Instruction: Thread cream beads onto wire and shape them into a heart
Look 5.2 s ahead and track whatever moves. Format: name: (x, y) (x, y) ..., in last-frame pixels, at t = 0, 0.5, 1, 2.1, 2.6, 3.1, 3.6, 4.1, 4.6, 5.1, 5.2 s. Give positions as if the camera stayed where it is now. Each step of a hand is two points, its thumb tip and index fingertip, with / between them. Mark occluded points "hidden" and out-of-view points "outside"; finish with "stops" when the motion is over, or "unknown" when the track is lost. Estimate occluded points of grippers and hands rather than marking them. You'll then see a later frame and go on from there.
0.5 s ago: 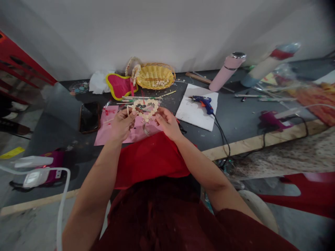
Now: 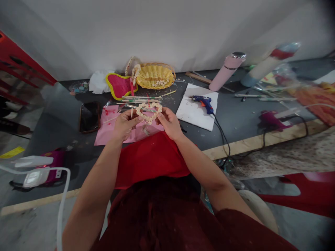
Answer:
left hand: (143, 117)/(142, 112) (145, 119)/(142, 113) (145, 119)/(143, 113) (139, 115)/(138, 109) (138, 117)/(139, 109) (138, 117)/(138, 109) (144, 116)/(142, 110) (142, 115)/(140, 112) (137, 111)/(139, 109) stops
right hand: (158, 113)/(157, 110) (158, 113)/(157, 111) (158, 113)/(157, 111) (157, 122)/(158, 113) (157, 121)/(160, 111) (158, 122)/(156, 114) (159, 113)/(159, 112) stops

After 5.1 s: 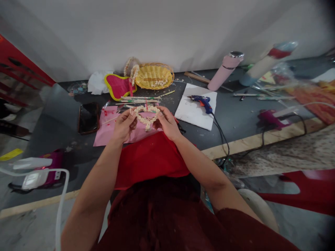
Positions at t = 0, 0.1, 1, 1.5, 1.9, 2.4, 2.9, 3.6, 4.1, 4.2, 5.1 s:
cream beaded heart: (147, 116) (147, 116) (146, 115) (148, 111) (161, 72) (153, 57) (152, 68) (151, 67) stops
short cream wire piece: (130, 112) (130, 112) (132, 112) (133, 113) (136, 121) (139, 119) (139, 118) (139, 118) hidden hidden hidden
left hand: (138, 113)/(137, 111) (138, 113)/(137, 111) (136, 112)/(136, 116) (139, 114)/(140, 115) (141, 120)/(142, 119) (140, 120)/(144, 117) (140, 118)/(143, 116) (140, 118)/(143, 117) (133, 114)/(135, 106) (134, 115)/(137, 107) (140, 117)/(141, 115)
right hand: (159, 112)/(155, 108) (159, 112)/(155, 108) (158, 113)/(154, 109) (158, 112)/(158, 107) (167, 68)/(170, 66) (155, 56)/(158, 54) (155, 68)/(158, 63) unknown

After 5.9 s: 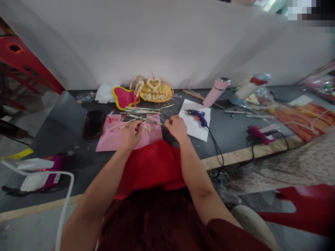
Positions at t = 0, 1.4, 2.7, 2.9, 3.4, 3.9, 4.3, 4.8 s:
short cream wire piece: hidden (138, 122) (146, 122) stops
right hand: (168, 121)/(169, 123) (156, 125)/(158, 123) (151, 125)/(150, 125) (150, 126)/(149, 126) (149, 126)/(149, 124) (149, 125)/(149, 126) stops

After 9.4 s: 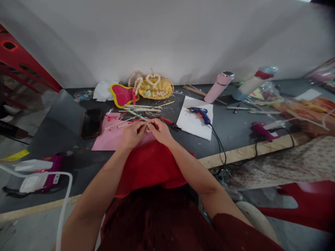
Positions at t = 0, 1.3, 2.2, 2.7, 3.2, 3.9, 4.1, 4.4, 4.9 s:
left hand: (146, 126)/(147, 124) (144, 125)/(145, 125) (141, 125)/(141, 124) (138, 125)/(139, 123) (138, 125)/(139, 123) (139, 125)/(140, 124) (139, 126)/(141, 124) (141, 126)/(143, 124) (144, 126)/(148, 125)
right hand: (148, 125)/(147, 126) (151, 123)/(150, 122) (155, 129)/(151, 127) (153, 129)/(150, 127) (155, 127)/(151, 126) (154, 128)/(152, 128) (154, 129)/(152, 129) (152, 125)/(149, 125) (151, 126)/(149, 126)

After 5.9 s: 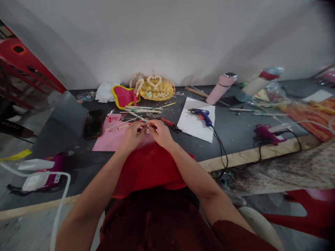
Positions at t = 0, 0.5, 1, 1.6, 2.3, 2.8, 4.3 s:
right hand: (151, 128)/(147, 125) (148, 128)/(146, 126) (148, 129)/(146, 129) (147, 128)/(146, 128) (149, 128)/(147, 129) (148, 129)/(147, 130) (149, 125)/(148, 132)

